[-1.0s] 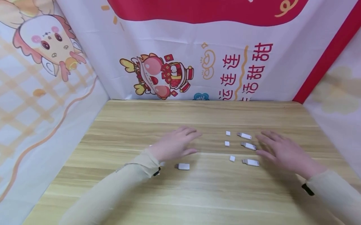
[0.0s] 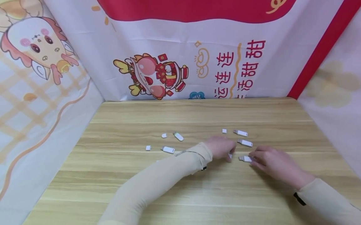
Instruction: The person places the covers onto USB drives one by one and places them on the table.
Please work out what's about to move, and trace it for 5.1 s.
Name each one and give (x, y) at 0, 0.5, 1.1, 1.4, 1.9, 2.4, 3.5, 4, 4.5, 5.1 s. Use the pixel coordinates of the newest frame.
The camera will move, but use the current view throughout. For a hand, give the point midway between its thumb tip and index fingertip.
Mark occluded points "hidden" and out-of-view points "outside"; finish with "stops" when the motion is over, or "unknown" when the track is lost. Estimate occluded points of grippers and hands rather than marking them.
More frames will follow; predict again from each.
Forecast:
white USB cap: (230, 156) (231, 156) (221, 153) (204, 149) (188, 158) (188, 166) (191, 171) (192, 172) stops
white USB drive: (247, 159) (247, 159) (248, 161) (246, 161) (234, 163) (223, 167) (209, 171) (206, 172) stops
left hand: (228, 158) (228, 158) (219, 156) (203, 153) (188, 160) (188, 168) (191, 173) (191, 174) unknown
right hand: (247, 160) (245, 161) (246, 163) (244, 162) (232, 164) (221, 168) (208, 173) (204, 175) stops

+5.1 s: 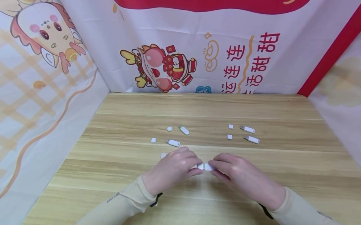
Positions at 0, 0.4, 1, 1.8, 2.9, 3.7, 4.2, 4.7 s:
white USB cap: (200, 166) (201, 166) (203, 166) (206, 168) (205, 165) (215, 158) (223, 152) (227, 153)
white USB drive: (209, 167) (208, 167) (209, 167) (211, 168) (211, 166) (221, 159) (227, 153) (232, 153)
left hand: (199, 168) (200, 168) (202, 168) (204, 168) (204, 166) (213, 160) (219, 153) (222, 153)
right hand: (207, 170) (207, 169) (206, 170) (209, 170) (209, 169) (218, 160) (224, 155) (229, 155)

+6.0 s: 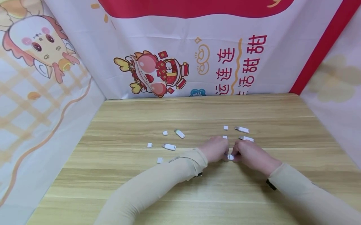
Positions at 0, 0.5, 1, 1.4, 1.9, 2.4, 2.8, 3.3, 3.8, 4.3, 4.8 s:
white USB cap: (225, 137) (225, 137) (225, 137) (225, 138) (225, 138) (225, 138) (217, 138) (198, 147) (191, 156) (189, 159) (189, 161)
white USB drive: (247, 139) (247, 139) (247, 139) (246, 139) (246, 139) (246, 139) (246, 141) (240, 148) (226, 155) (217, 159) (209, 160)
left hand: (224, 159) (222, 158) (222, 142) (222, 136) (223, 139) (222, 140) (216, 141) (199, 150) (190, 158) (189, 160) (188, 162)
right hand: (229, 158) (229, 158) (236, 146) (245, 140) (243, 139) (243, 140) (243, 144) (237, 150) (224, 157) (215, 162) (207, 163)

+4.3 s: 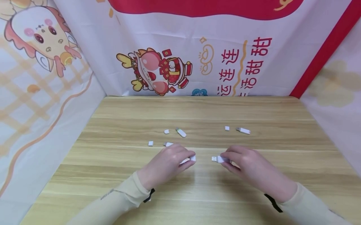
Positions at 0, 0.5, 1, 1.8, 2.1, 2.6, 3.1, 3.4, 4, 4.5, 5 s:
white USB drive: (221, 159) (213, 160) (209, 161) (204, 161) (204, 162) (203, 162) (203, 163) (203, 162) stops
right hand: (218, 162) (211, 163) (207, 163) (202, 164) (201, 165) (201, 165) (201, 166) (201, 166) (199, 166) (199, 165) (199, 163)

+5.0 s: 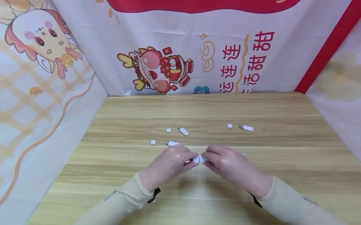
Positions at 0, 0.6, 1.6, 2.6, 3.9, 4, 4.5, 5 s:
white USB cap: (196, 159) (207, 144) (227, 137) (229, 144) stops
white USB drive: (203, 159) (214, 144) (234, 137) (235, 145) (235, 147) stops
left hand: (195, 161) (207, 147) (224, 139) (225, 147) (226, 148) (227, 148) (226, 148) (225, 141)
right hand: (201, 161) (211, 145) (230, 140) (233, 146) (232, 147) (232, 147) (232, 147) (238, 138)

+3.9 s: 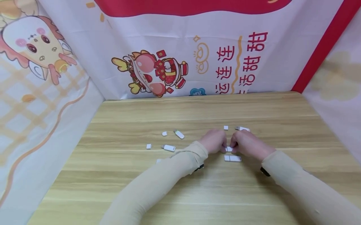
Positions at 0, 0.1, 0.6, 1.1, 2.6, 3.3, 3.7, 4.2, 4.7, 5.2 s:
white USB cap: (226, 128) (226, 128) (226, 128) (226, 128) (226, 128) (208, 127) (196, 139) (187, 154) (184, 165) (183, 167)
white USB drive: (243, 129) (243, 129) (243, 129) (243, 129) (243, 129) (244, 134) (237, 141) (224, 151) (213, 160) (203, 165)
left hand: (222, 151) (223, 151) (222, 151) (221, 143) (224, 129) (207, 131) (196, 142) (186, 160) (183, 167) (183, 168)
right hand: (228, 150) (228, 150) (228, 150) (234, 141) (239, 131) (241, 136) (234, 143) (222, 154) (210, 162) (202, 167)

